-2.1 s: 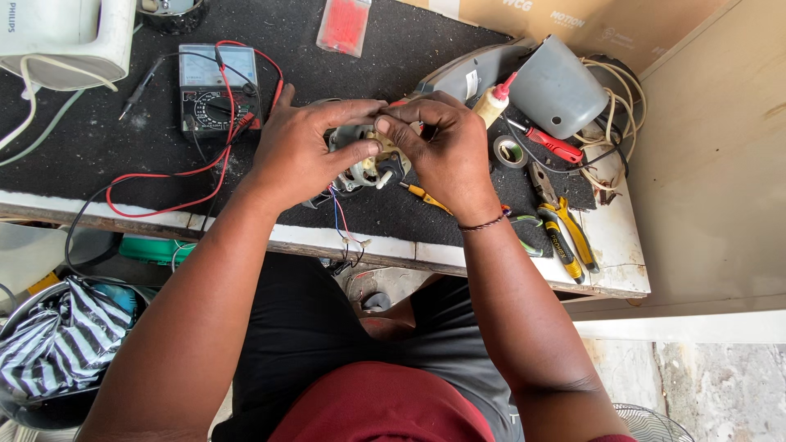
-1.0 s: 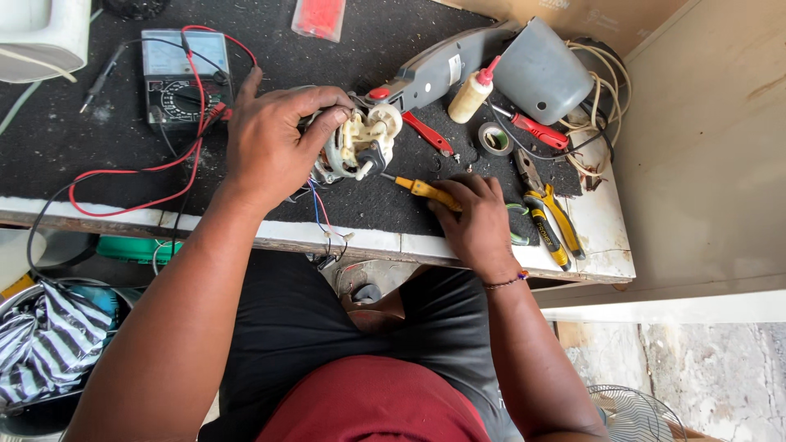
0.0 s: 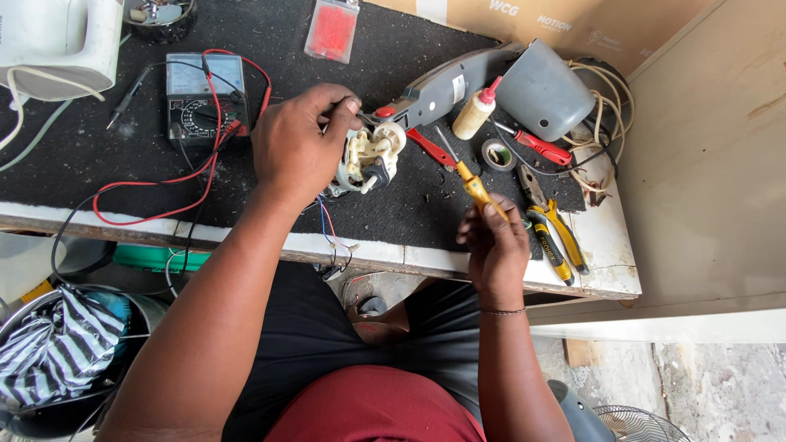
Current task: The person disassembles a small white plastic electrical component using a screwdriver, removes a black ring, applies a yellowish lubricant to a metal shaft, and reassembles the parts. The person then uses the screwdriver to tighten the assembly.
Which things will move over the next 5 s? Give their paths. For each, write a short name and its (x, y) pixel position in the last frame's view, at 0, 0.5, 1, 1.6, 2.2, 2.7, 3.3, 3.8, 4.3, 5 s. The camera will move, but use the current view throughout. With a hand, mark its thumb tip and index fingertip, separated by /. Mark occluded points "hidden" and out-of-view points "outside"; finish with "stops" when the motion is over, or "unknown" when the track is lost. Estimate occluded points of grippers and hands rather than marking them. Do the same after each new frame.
yellow-handled screwdriver: (474, 187) (452, 167) (441, 174) (439, 174) (437, 176) (435, 179) (445, 156) (445, 138) (451, 132) (479, 148)
left hand: (352, 102)/(356, 107) (361, 125)/(367, 119) (361, 121)/(367, 116) (362, 121)/(365, 117) (362, 121)/(365, 117) (359, 121)/(364, 116) (359, 126)/(365, 119) stops
right hand: (487, 206)/(486, 198) (487, 177)/(485, 168) (474, 182)/(472, 174) (473, 185)/(471, 174) (464, 193)/(470, 178) (452, 203)/(466, 182) (483, 155)/(484, 146) (469, 131)/(491, 108) (480, 121)/(502, 99) (509, 130)/(529, 123)

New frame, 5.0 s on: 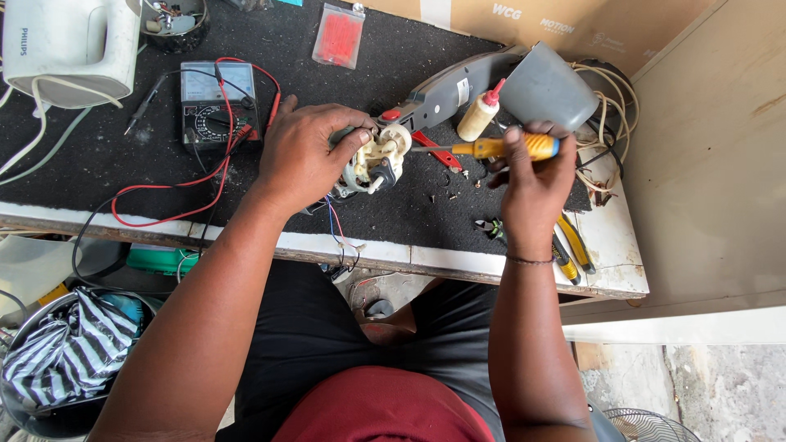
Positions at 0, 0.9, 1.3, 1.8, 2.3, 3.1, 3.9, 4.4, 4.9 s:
yellow-handled screwdriver: (484, 147) (420, 195) (420, 195) (420, 195) (420, 195) (420, 195) (420, 195) (450, 214) (476, 209)
white plastic gearbox housing: (381, 150) (381, 152) (377, 153) (380, 154) (448, 162) (468, 176) (448, 198) (416, 209) (416, 197)
dark grey gearbox cover: (383, 172) (383, 172) (382, 173) (383, 174) (452, 174) (468, 190) (461, 210) (429, 221) (433, 208)
left hand: (367, 131)/(373, 124) (368, 135)/(370, 128) (357, 128)/(359, 125) (361, 129)/(363, 124) (373, 140)/(379, 137) (392, 221)/(396, 223) (441, 195)/(424, 172) (423, 199)/(429, 188) (423, 186)/(424, 168)
right hand: (513, 129)/(533, 123) (397, 202)/(420, 148) (375, 190)/(387, 133) (375, 185)/(388, 137) (440, 183)/(462, 143) (453, 195)/(482, 161) (447, 230)/(457, 179) (441, 231)/(445, 197) (488, 229)/(498, 209)

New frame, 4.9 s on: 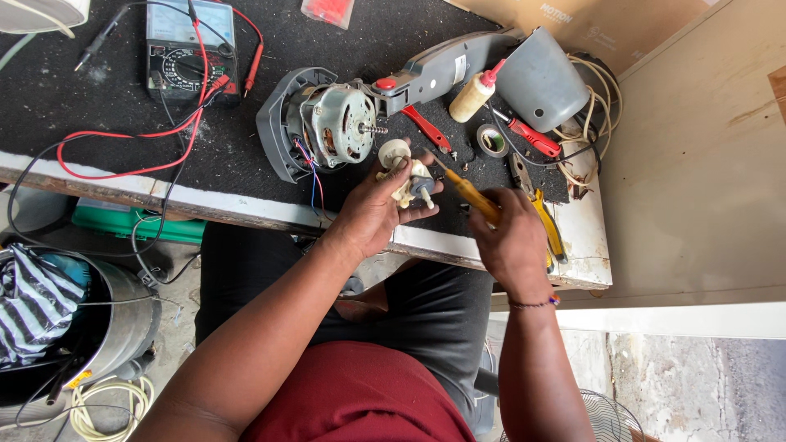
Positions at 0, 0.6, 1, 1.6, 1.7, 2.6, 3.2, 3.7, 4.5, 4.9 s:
yellow-handled screwdriver: (467, 190) (471, 245) (475, 241) (470, 239) (470, 238) (477, 241) (479, 229) (479, 227) (489, 223) (488, 223)
left hand: (413, 163)/(414, 144) (427, 174)/(417, 148) stops
right hand: (472, 212)/(483, 194) (480, 271)/(479, 251) (479, 269)/(482, 247) (473, 266)/(476, 243) (473, 268)/(475, 246) (462, 251)/(470, 223) (467, 236)/(480, 214) (483, 225)/(473, 221) (473, 232)/(484, 208) (478, 229)/(481, 210)

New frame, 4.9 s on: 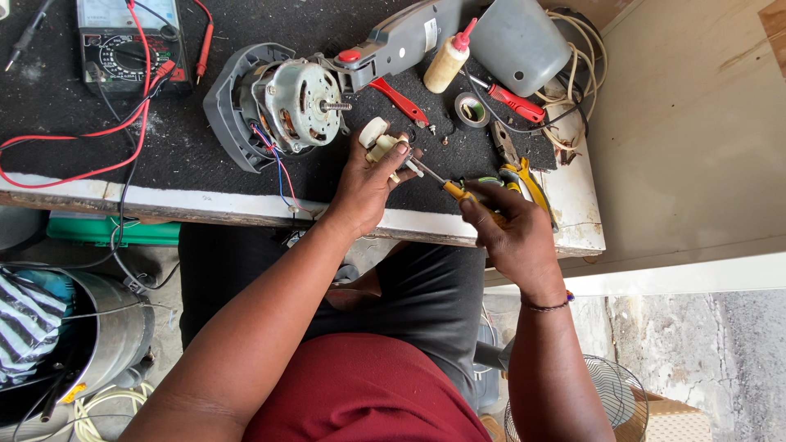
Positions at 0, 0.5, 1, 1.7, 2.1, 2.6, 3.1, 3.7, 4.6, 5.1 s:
yellow-handled screwdriver: (464, 198) (470, 196) (456, 153) (467, 147) (441, 152) (406, 152) (444, 157) (444, 256) (442, 262) (444, 242)
white plastic gearbox housing: (382, 146) (384, 143) (384, 142) (384, 143) (381, 173) (344, 234) (354, 218) (361, 191) (363, 191) (370, 178)
dark grey gearbox cover: hidden hidden (405, 157) (405, 157) (399, 193) (357, 250) (375, 232) (383, 199) (392, 204) hidden
left hand: (406, 148)/(384, 127) (410, 152)/(388, 125) (398, 147)/(381, 125) (398, 149)/(385, 125) (398, 171)/(391, 147) (349, 223)/(357, 202) (367, 215)/(366, 188) (380, 190)/(368, 173) (390, 197)/(368, 171) (401, 186)/(384, 171)
right hand: (460, 205)/(462, 185) (461, 209)/(470, 188) (421, 172)/(434, 156) (438, 160)/(443, 151) (429, 171)/(434, 159) (399, 173)/(405, 160) (429, 178)/(435, 159) (447, 277)/(444, 251) (450, 274)/(434, 248) (442, 259)/(440, 228)

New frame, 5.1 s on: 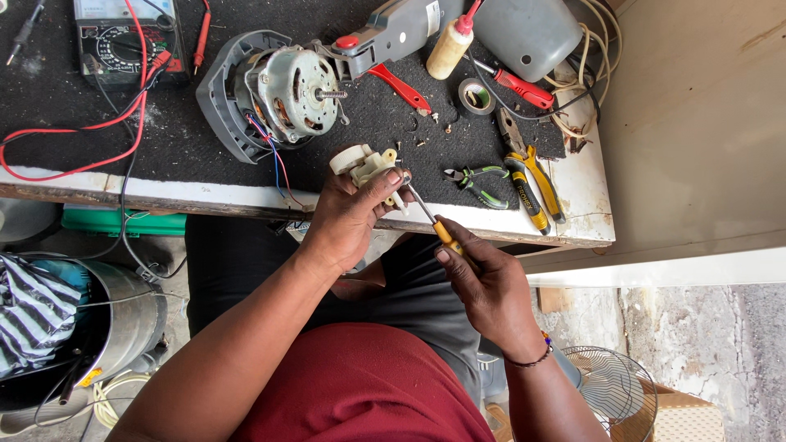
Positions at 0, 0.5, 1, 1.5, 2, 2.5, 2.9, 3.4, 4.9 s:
yellow-handled screwdriver: (445, 235) (445, 228) (458, 217) (454, 208) (455, 212) (456, 210) (454, 211) (459, 212) (431, 179)
left hand: (399, 177)/(383, 162) (400, 173)/(397, 168) (398, 168)/(385, 164) (390, 163)/(369, 159) (390, 163)/(367, 159) (392, 163)/(367, 160) (391, 164)/(371, 160) (396, 166)/(379, 162) (398, 171)/(372, 167)
right hand: (442, 252)/(441, 220) (441, 245)/(447, 210) (474, 224)/(454, 228) (452, 225)/(448, 213) (445, 224)/(454, 199) (457, 215)/(461, 192) (459, 219)/(454, 205) (457, 223)/(458, 200) (413, 193)/(420, 186)

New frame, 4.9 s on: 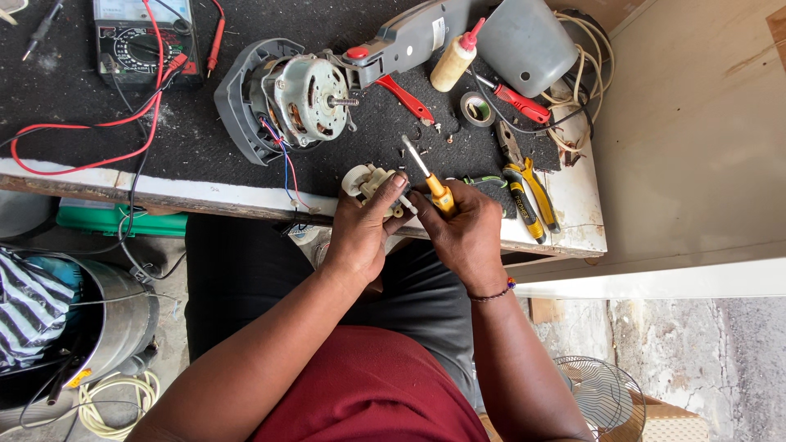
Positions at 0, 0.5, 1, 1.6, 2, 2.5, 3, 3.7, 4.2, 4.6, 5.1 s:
yellow-handled screwdriver: (436, 187) (440, 186) (442, 186) (442, 189) (444, 190) (455, 184) (418, 157) (472, 151) (478, 155) stops
white plastic gearbox housing: (373, 188) (378, 188) (378, 187) (377, 187) (376, 185) (371, 183) (350, 191) (356, 195) (377, 195) stops
dark grey gearbox cover: (402, 193) (407, 191) (407, 190) (406, 190) (407, 189) (404, 187) (384, 194) (390, 201) (395, 193) (404, 191) (416, 192)
left hand: (405, 178)/(378, 173) (406, 178)/(382, 174) (406, 176)/(380, 172) (407, 182)/(380, 172) (410, 184)/(380, 171) (400, 180)/(374, 170) (377, 190)/(351, 179) (385, 195)/(359, 185) (371, 182)/(385, 182) (381, 184)/(381, 186) (375, 178)/(383, 181)
right hand: (418, 199)/(425, 193) (417, 197)/(425, 186) (421, 195)/(428, 187) (421, 196)/(430, 186) (423, 195)/(432, 188) (431, 189)/(437, 183) (416, 175)/(423, 167) (471, 165)/(474, 140) (406, 222)/(414, 173) (386, 216)/(400, 167) (399, 205)/(416, 168)

